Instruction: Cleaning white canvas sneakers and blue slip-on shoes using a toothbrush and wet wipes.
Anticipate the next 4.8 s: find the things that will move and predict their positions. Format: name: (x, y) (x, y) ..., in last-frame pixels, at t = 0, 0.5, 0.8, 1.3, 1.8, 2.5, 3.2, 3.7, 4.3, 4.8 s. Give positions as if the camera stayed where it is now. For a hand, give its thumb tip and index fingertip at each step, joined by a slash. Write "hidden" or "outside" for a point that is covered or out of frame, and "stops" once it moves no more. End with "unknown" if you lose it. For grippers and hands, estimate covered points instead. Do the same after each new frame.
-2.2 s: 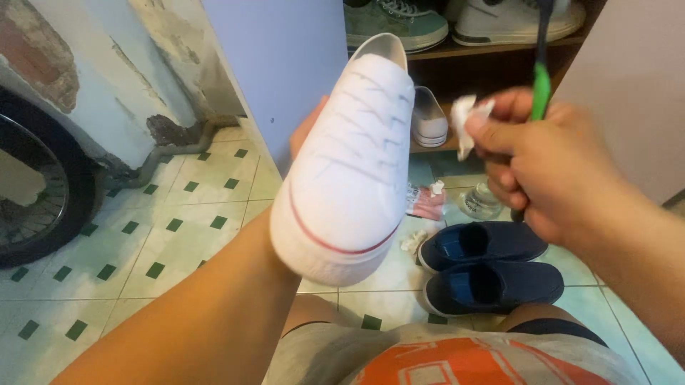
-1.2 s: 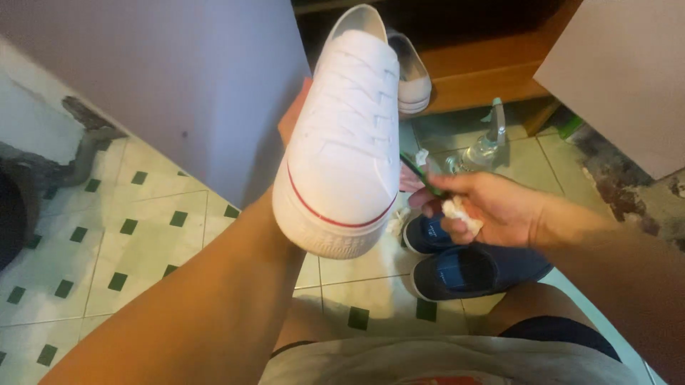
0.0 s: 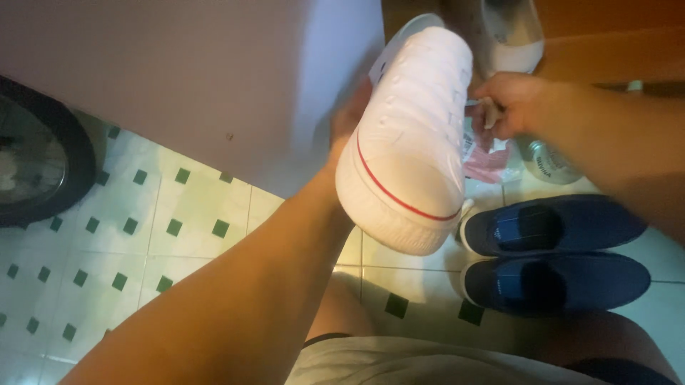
white sneaker with red stripe: (409, 139) (441, 119) (446, 105) (402, 150) (397, 125) (436, 175) (417, 186) (435, 238) (500, 296) (437, 226)
small crumpled white wipe: (487, 112) (543, 74) (658, 35) (522, 334) (404, 361) hidden outside hidden hidden hidden
left hand: (336, 93)/(389, 96) (368, 46)/(456, 58) (289, 25)/(463, 18) unknown
right hand: (473, 94)/(469, 99) (544, 77)/(532, 65) outside/(651, 18) unknown

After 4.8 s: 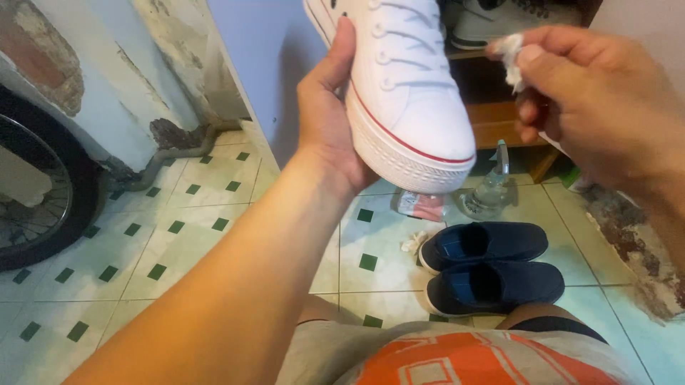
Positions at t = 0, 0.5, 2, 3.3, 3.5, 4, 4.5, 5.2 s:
white sneaker with red stripe: (401, 86) (400, 102) (379, 153) (381, 113) (389, 108) (386, 97) (388, 97) (391, 94)
small crumpled white wipe: (512, 59) (443, 64) hidden hidden (382, 228) stops
larger crumpled off-white wipe: (413, 244) (413, 244) hidden (443, 56) (410, 48) (405, 51) (393, 64) (452, 70)
left hand: (340, 23)/(411, 25) (368, 41)/(427, 64) (369, 126)/(389, 139) (336, 73)/(386, 80) (338, 54)/(395, 63) (326, 30)/(397, 37) (331, 22)/(401, 25) (329, 25)/(399, 31)
right hand: (526, 59)/(497, 59) (447, 71)/(454, 62) (414, 236)/(419, 227) (453, 58)/(444, 54) (412, 50)/(415, 49) (418, 64)/(417, 43) (421, 62)/(415, 46) (478, 68)/(466, 59)

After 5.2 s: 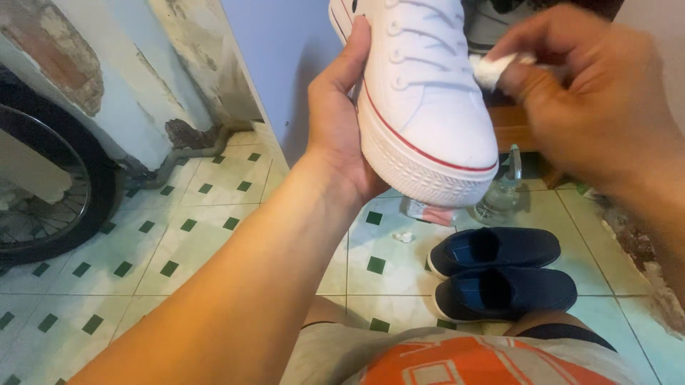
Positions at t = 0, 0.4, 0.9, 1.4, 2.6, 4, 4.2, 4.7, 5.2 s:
white sneaker with red stripe: (421, 96) (418, 92) (421, 106) (423, 115) (427, 118) (386, 179) (384, 185) (365, 171) (359, 171)
larger crumpled off-white wipe: (495, 70) (498, 67) (481, 61) (434, 55) (498, 47) (446, 98) (480, 73) (426, 130) (407, 145)
left hand: (357, 23)/(431, 29) (341, 28)/(415, 27) (347, 21)/(429, 25) (370, 32)/(443, 46) (353, 38)/(430, 45) (354, 112)/(445, 134) (356, 121)/(432, 148) (374, 125)/(432, 140) (370, 129)/(432, 141)
right hand: (518, 68)/(505, 59) (516, 63)/(508, 54) (470, 71)/(469, 50) (457, 61)/(458, 49) (516, 65)/(507, 60) (460, 96)/(460, 83) (485, 70)/(489, 68) (438, 138)/(436, 126) (426, 143)/(425, 132)

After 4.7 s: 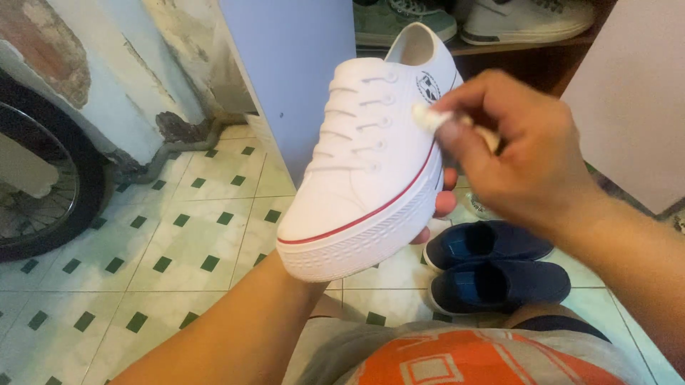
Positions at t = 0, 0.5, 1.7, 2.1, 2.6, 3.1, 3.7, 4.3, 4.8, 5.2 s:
white sneaker with red stripe: (369, 160) (364, 160) (357, 126) (373, 104) (399, 106) (410, 95) (406, 92) (430, 133) (436, 139) (440, 145)
larger crumpled off-white wipe: (432, 118) (413, 133) (386, 169) (418, 136) (444, 144) (473, 140) (465, 169) (433, 96) (442, 88) (460, 99)
left hand: (379, 112)/(438, 128) (376, 117)/(438, 129) (333, 91)/(414, 87) (327, 71)/(394, 66) (352, 64)/(416, 73) (368, 69)/(425, 83) (369, 61)/(421, 83) (406, 72)/(445, 117) (411, 86)/(434, 131) (415, 103)/(434, 149)
right hand: (444, 126)/(443, 113) (433, 131)/(431, 120) (406, 167)/(402, 155) (425, 143)/(428, 134) (452, 145)/(454, 137) (480, 150)/(483, 144) (479, 191)/(474, 174) (444, 97)/(451, 83) (454, 98)/(455, 68) (470, 98)/(470, 86)

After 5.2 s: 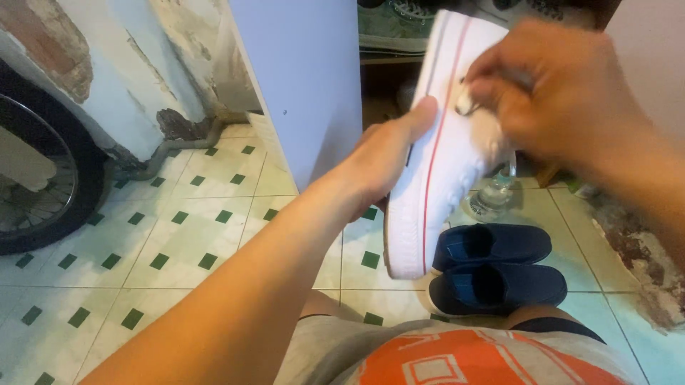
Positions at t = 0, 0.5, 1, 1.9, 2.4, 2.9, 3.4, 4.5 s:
white sneaker with red stripe: (444, 144) (433, 147) (450, 158) (466, 157) (463, 161) (439, 134) (435, 145) (448, 166)
larger crumpled off-white wipe: (466, 99) (466, 142) (435, 132) (492, 37) (497, 59) (441, 182) (453, 135) (498, 73)
left hand: (421, 102)/(438, 148) (418, 110)/(421, 131) (456, 175)/(448, 135) (454, 192)/(423, 138) (449, 183)/(446, 139) (423, 122)/(432, 138) (421, 118)/(441, 142) (423, 143)/(436, 165)
right hand: (475, 98)/(475, 86) (492, 136)/(481, 132) (460, 123)/(462, 103) (501, 36)/(511, 27) (506, 75)/(515, 59) (455, 192)/(459, 184) (478, 118)/(485, 104) (512, 69)/(515, 60)

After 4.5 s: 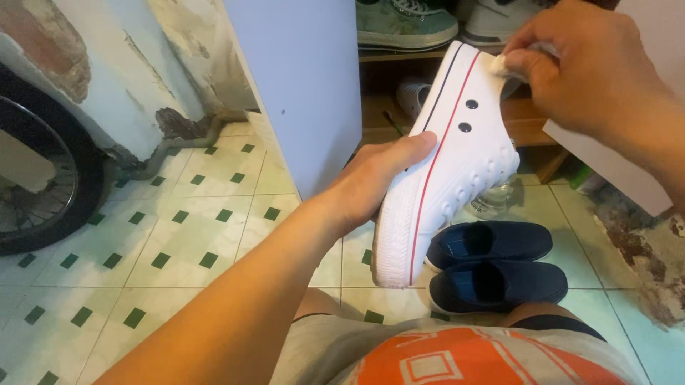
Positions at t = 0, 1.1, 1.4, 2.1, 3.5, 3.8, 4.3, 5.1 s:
white sneaker with red stripe: (449, 160) (456, 155) (442, 139) (382, 141) (413, 129) (424, 119) (465, 111) (411, 97)
green and black toothbrush: (394, 124) (394, 124) (394, 124) (394, 124) (394, 124) (394, 124) (394, 124) (377, 117)
larger crumpled off-white wipe: (500, 65) hidden hidden (480, 37) (501, 152) (484, 144) (483, 121) hidden
left hand: (424, 137)/(437, 159) (422, 152)/(434, 160) (400, 108)/(441, 130) (369, 130)/(444, 150) (403, 108)/(444, 140) (413, 111)/(439, 146) (403, 136)/(412, 146) (388, 136)/(394, 142)
right hand: (514, 61)/(517, 52) (514, 99)/(501, 116) (533, 90)/(517, 93) (485, 41)/(484, 44) (492, 141)/(471, 131) (461, 157)/(479, 160) (462, 130)/(466, 133) (395, 94)/(400, 90)

